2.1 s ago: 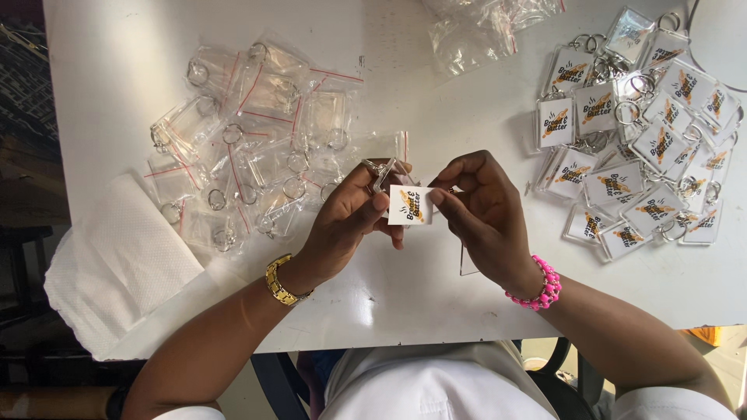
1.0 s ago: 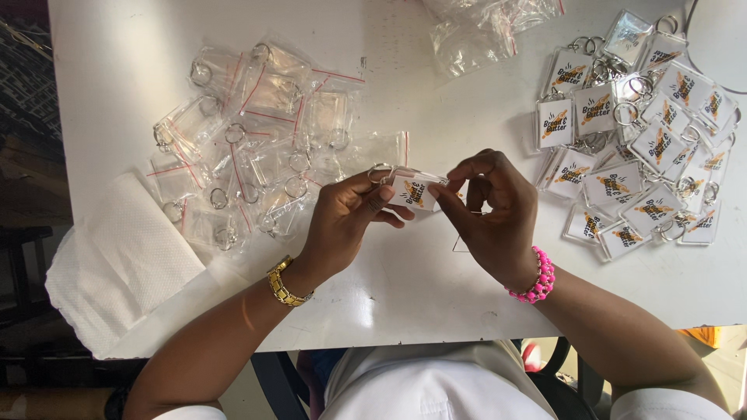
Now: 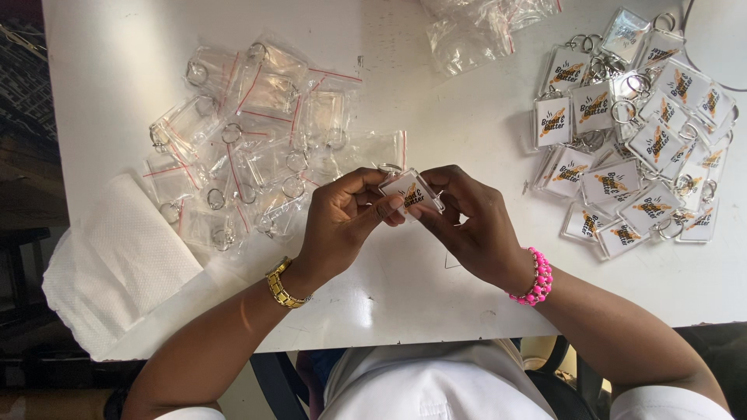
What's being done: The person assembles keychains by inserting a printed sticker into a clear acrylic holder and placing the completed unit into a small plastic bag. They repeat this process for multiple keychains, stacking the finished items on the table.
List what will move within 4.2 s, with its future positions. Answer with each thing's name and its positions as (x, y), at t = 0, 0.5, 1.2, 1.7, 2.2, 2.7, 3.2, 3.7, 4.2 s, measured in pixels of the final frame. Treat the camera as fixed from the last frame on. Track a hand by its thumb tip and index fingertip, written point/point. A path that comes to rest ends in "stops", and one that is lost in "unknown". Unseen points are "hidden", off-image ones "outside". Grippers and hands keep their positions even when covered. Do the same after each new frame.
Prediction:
printed Bread & Butter paper insert: (411, 195) (412, 197) (420, 193) (423, 195) (427, 199) (428, 197) (425, 196) (434, 201) (432, 207)
clear acrylic keychain holder with ring: (411, 195) (412, 196) (420, 193) (423, 195) (427, 197) (428, 197) (424, 194) (431, 198) (431, 204)
left hand: (399, 199)/(401, 185) (408, 209)/(401, 188) (417, 224)/(406, 165) (419, 229)/(408, 173) (420, 232)/(411, 180) (418, 228)/(412, 177) (415, 228)/(408, 172) (417, 229)/(418, 178) (418, 236)/(414, 185)
right hand: (417, 206)/(419, 190) (417, 208)/(424, 209) (416, 194)/(417, 201) (419, 196)/(420, 207) (417, 206)/(428, 213) (419, 208)/(427, 209) (434, 190)/(434, 197) (435, 187)/(444, 196) (433, 190)/(439, 205)

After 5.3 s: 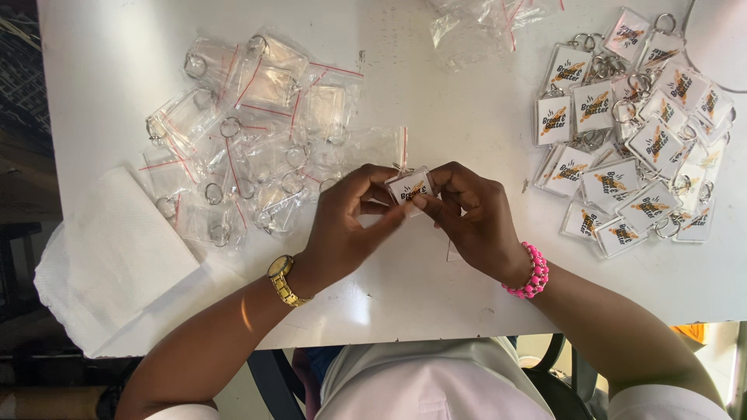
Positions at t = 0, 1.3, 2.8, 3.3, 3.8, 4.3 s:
printed Bread & Butter paper insert: (412, 191) (410, 193) (414, 201) (439, 248) (434, 223) (404, 179)
clear acrylic keychain holder with ring: (412, 190) (410, 192) (414, 199) (439, 248) (434, 223) (404, 179)
clear acrylic cover plate: (460, 246) (460, 246) (460, 246) (456, 233) (453, 221) (427, 196)
left hand: (402, 208)/(398, 178) (405, 208)/(399, 200) (413, 217)/(409, 200) (431, 254)/(439, 246) (424, 231)/(430, 221) (396, 189)/(400, 180)
right hand: (418, 199)/(420, 195) (425, 205)/(418, 176) (446, 183)/(426, 203) (428, 195)/(431, 190) (480, 184)/(460, 159) (428, 182)/(435, 182)

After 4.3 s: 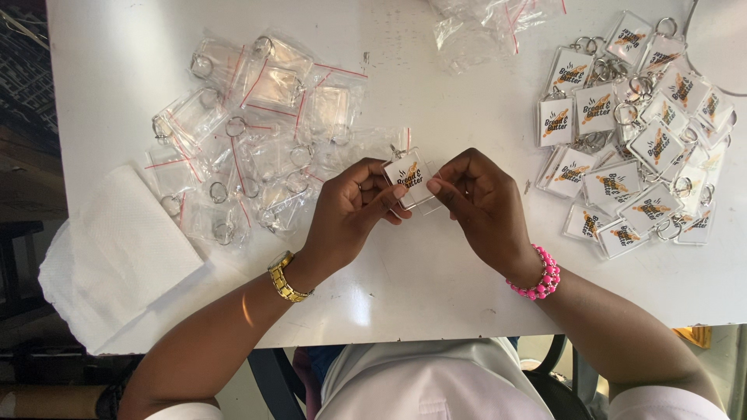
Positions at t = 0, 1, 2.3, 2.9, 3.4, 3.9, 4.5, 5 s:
printed Bread & Butter paper insert: (409, 180) (424, 195) (425, 205) (432, 195) (432, 211) (425, 204) (424, 213) (409, 207)
clear acrylic keychain holder with ring: (409, 180) (424, 195) (425, 204) (432, 195) (432, 211) (425, 204) (424, 213) (409, 207)
clear acrylic cover plate: (432, 196) (425, 196) (425, 205) (432, 195) (432, 211) (425, 204) (424, 213) (410, 207)
left hand: (401, 189)/(404, 181) (409, 206)/(416, 193) (419, 227)/(412, 180) (413, 211)/(412, 194) (415, 220)/(414, 220) (405, 205)/(413, 199) (410, 217)/(410, 214) (396, 208)/(397, 209)
right hand: (432, 183)/(439, 183) (422, 197)/(433, 191) (428, 200)/(439, 205) (431, 196)/(441, 189) (413, 215)/(429, 212) (415, 211)/(431, 196) (421, 214)/(436, 213) (417, 207)/(429, 202)

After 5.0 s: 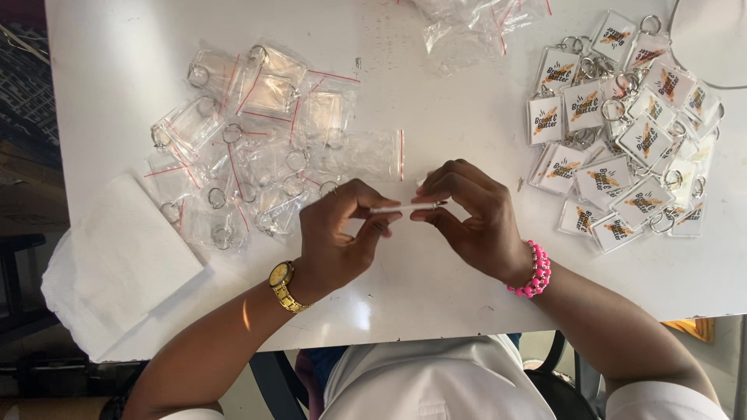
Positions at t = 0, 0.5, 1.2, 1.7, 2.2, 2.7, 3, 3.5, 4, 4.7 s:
printed Bread & Butter paper insert: (403, 208) (413, 194) (419, 221) (430, 205) (434, 209) (427, 210) (439, 204) (575, 218) (746, 210) (680, 175)
clear acrylic keychain holder with ring: (403, 208) (413, 194) (420, 221) (430, 205) (434, 209) (427, 209) (439, 203) (575, 216) (746, 210) (680, 175)
clear acrylic cover plate: (403, 208) (413, 194) (419, 221) (430, 205) (434, 209) (427, 210) (439, 204) (575, 218) (746, 210) (680, 175)
left hand: (390, 209)/(390, 209) (379, 201)/(396, 195) (395, 220)/(401, 228) (410, 224)/(425, 222) (416, 225)/(425, 227) (410, 234)/(409, 238) (430, 251)/(433, 249) (422, 254)/(430, 238) (434, 228)/(436, 221) (455, 210)/(448, 166)
right hand: (410, 207)/(421, 202) (424, 190)/(424, 184) (438, 190)/(440, 178) (468, 160)/(425, 176) (453, 165)/(419, 182) (447, 183)/(400, 189) (444, 180)/(411, 181) (568, 210)/(536, 204) outside/(745, 200) (700, 166)/(723, 164)

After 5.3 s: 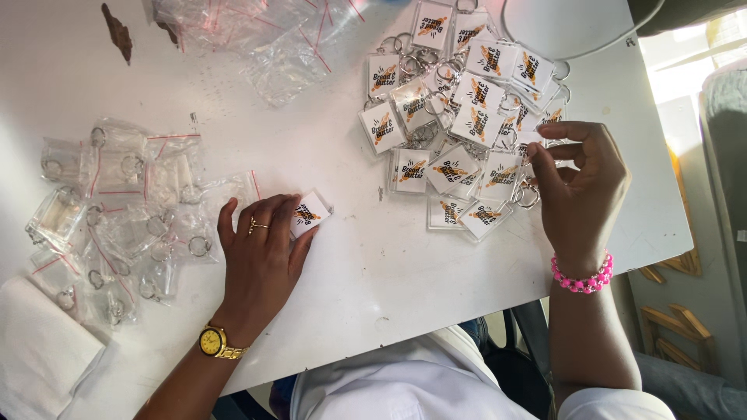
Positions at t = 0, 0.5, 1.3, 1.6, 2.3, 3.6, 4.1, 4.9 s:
empty clear zip bag with red stripe: (230, 192) (230, 192) (229, 203) (230, 198) (216, 66) (245, 82) stops
zip bag containing a blank keychain: (186, 233) (186, 233) (186, 233) (183, 232) (181, 241) (236, 252) (245, 257) (252, 254)
left hand: (311, 227)/(298, 197) (304, 252)/(270, 206) (177, 286)/(181, 264) (185, 257)/(184, 228) (164, 256)/(162, 242) (233, 264)/(239, 258) (250, 269)/(256, 264) (248, 272)/(247, 264)
right hand: (534, 142)/(546, 136) (481, 178)/(485, 177) (234, 221)/(230, 204) (217, 203)/(231, 198) (208, 118)/(191, 104) (245, 255)/(248, 246) (239, 265)/(244, 262) (248, 265)/(251, 268)

